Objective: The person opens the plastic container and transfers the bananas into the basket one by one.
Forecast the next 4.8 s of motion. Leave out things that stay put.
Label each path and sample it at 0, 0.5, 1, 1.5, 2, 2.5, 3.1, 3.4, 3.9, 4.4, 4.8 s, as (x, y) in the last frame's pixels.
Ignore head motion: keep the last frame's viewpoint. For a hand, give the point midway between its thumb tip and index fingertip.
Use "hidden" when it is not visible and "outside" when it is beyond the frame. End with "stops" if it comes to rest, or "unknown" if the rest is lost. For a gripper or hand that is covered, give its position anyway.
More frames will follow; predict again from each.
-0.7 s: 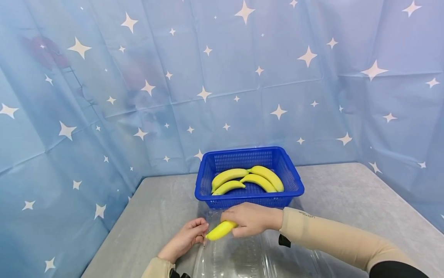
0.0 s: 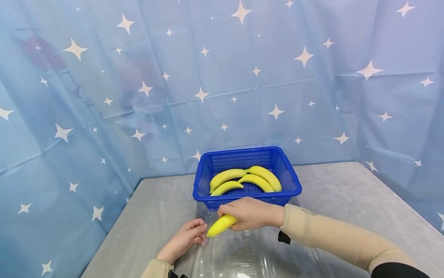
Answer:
yellow banana: (228, 220) (227, 213) (228, 201) (228, 187) (229, 175) (229, 171) (231, 174) (232, 177) (233, 184) (233, 189) (235, 192)
right hand: (230, 224) (229, 217) (231, 204) (231, 192) (231, 180) (231, 175) (234, 177) (235, 180) (236, 187) stops

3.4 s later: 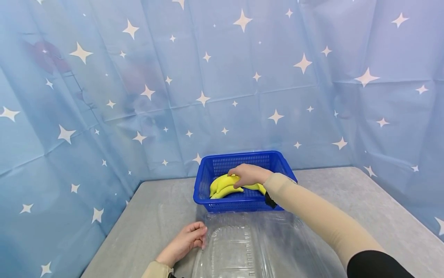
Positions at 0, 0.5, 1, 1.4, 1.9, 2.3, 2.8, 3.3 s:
yellow banana: (232, 180) (233, 186) (234, 191) (235, 194) (235, 198) stops
right hand: (235, 183) (236, 190) (236, 193) (239, 193) (241, 196) (242, 194) (252, 182) (270, 170)

